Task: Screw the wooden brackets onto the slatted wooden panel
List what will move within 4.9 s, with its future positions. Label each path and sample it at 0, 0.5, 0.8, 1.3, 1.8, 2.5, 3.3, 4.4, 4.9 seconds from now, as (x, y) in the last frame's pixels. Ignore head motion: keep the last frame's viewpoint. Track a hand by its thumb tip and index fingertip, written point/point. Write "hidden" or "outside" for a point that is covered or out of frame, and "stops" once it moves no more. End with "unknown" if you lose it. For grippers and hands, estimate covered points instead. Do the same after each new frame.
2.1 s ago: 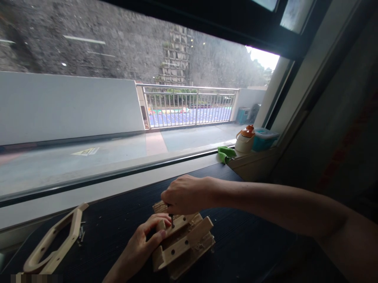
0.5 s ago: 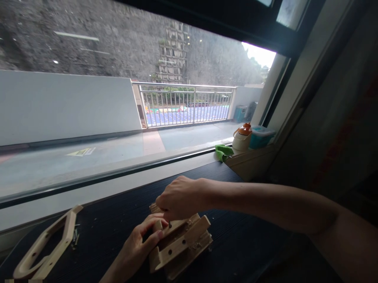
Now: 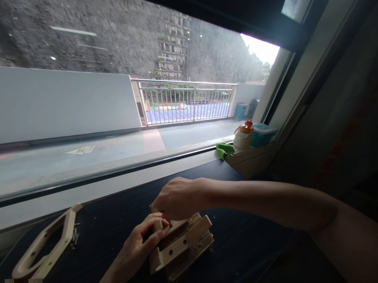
right hand: (164, 215)/(168, 217) (170, 213)/(168, 221) (167, 213)/(167, 215) (172, 212)/(167, 215) (165, 212)/(169, 210) (167, 210)/(167, 212) (168, 212)/(166, 216) (155, 213)/(162, 211) (167, 215)/(163, 218)

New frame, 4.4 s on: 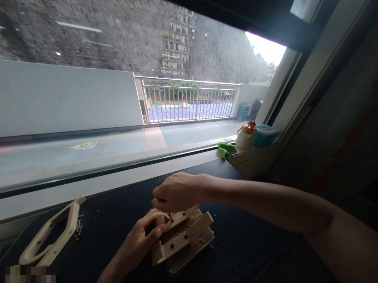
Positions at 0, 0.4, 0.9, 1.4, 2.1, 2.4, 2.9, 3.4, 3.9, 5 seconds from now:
black-handled screwdriver: (169, 211) (168, 210) (173, 205) (169, 212) (172, 206) stops
small metal screw: (172, 221) (172, 221) (177, 220) (176, 221) (180, 220) stops
right hand: (158, 207)/(165, 205) (170, 209)/(165, 212) (168, 203)/(161, 201) (164, 204)/(148, 204) (171, 202)/(161, 201) (170, 202)/(161, 201) (170, 201)/(161, 199) (172, 204)/(162, 200) (170, 205)/(164, 199) (172, 202)/(166, 197)

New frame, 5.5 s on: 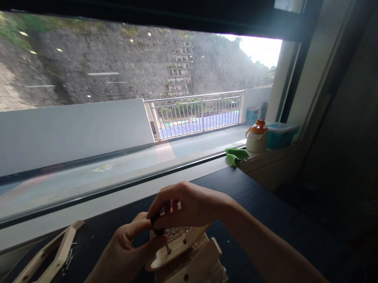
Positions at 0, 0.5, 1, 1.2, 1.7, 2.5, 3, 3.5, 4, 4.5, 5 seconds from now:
left hand: (168, 235)/(169, 230) (166, 235)/(167, 221) (169, 231)/(169, 219) (168, 232)/(167, 221) (167, 237)/(170, 233) (167, 235)/(170, 234) (164, 232)/(159, 236) (162, 227)/(156, 227) (164, 227)/(161, 230) (161, 226)/(157, 236) (160, 229)/(161, 229)
right hand: (155, 228)/(149, 224) (153, 227)/(147, 225) (150, 229)/(150, 220) (151, 228)/(145, 223) (149, 230)/(141, 226) (157, 227)/(154, 217) (158, 227)/(151, 218) (154, 226)/(149, 218) (153, 228)/(151, 218) (155, 226)/(150, 219) (154, 227)/(148, 221)

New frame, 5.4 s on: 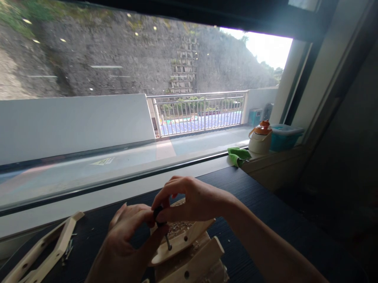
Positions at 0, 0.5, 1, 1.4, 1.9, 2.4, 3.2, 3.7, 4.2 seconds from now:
left hand: (165, 225)/(160, 228) (166, 226)/(161, 224) (165, 225)/(160, 221) (162, 226)/(158, 224) (160, 226)/(160, 223) (166, 227)/(165, 221) (165, 229)/(164, 222) (165, 228)/(164, 221) (164, 228)/(166, 220)

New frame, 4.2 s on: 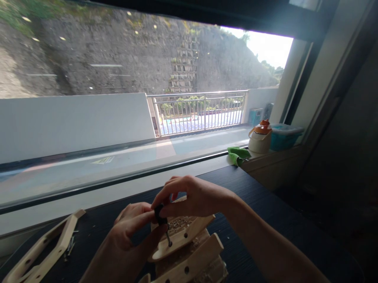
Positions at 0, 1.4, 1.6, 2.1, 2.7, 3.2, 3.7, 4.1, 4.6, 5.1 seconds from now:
black-handled screwdriver: (162, 219) (162, 219) (163, 219) (164, 219) (164, 217) (172, 198) (177, 190) (172, 179) (175, 197) (180, 203)
curved wooden bracket: (178, 240) (178, 240) (178, 240) (178, 240) (178, 240) (177, 238) (178, 237) (174, 229) (175, 235) (176, 236)
small metal screw: (170, 244) (170, 243) (170, 243) (170, 244) (170, 244) (169, 243) (171, 242) (167, 233) (167, 238) (168, 239)
left hand: (165, 225)/(167, 217) (167, 222)/(168, 214) (166, 223)/(167, 214) (165, 222)/(168, 215) (157, 250)/(160, 232) (159, 256)/(162, 253) (164, 250)/(163, 253) (164, 229)/(162, 233) (162, 236)/(167, 224) (163, 235)/(168, 224)
right hand: (160, 217)/(153, 212) (156, 225)/(156, 215) (155, 225)/(156, 214) (154, 224)/(156, 212) (154, 218)/(154, 211) (163, 189)/(161, 190) (162, 187)/(161, 188) (163, 185)/(162, 185) (167, 207)/(166, 206) (174, 214)/(178, 213)

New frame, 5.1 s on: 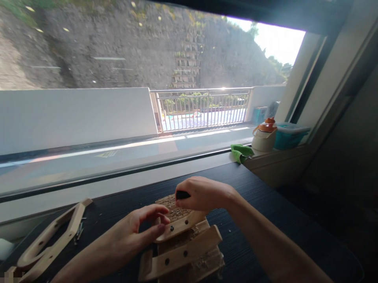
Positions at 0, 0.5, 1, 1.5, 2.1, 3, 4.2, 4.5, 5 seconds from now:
black-handled screwdriver: (184, 195) (185, 185) (173, 194) (170, 201) (164, 210) (166, 209) (167, 205) (166, 207) (163, 208)
left hand: (168, 224)/(172, 215) (169, 227)/(174, 219) (168, 233)/(171, 221) (163, 240)/(163, 239) (161, 244)/(152, 241) (163, 247)/(153, 243) (163, 246)/(158, 244) (164, 245)/(161, 243) (165, 243)/(160, 244)
right hand: (179, 205)/(182, 205) (175, 191)/(178, 191) (158, 196)/(167, 194) (155, 205)/(161, 201) (155, 211)/(149, 209) (162, 212)/(143, 206) (156, 207)/(148, 199) (157, 209)/(146, 200) (155, 214)/(145, 205)

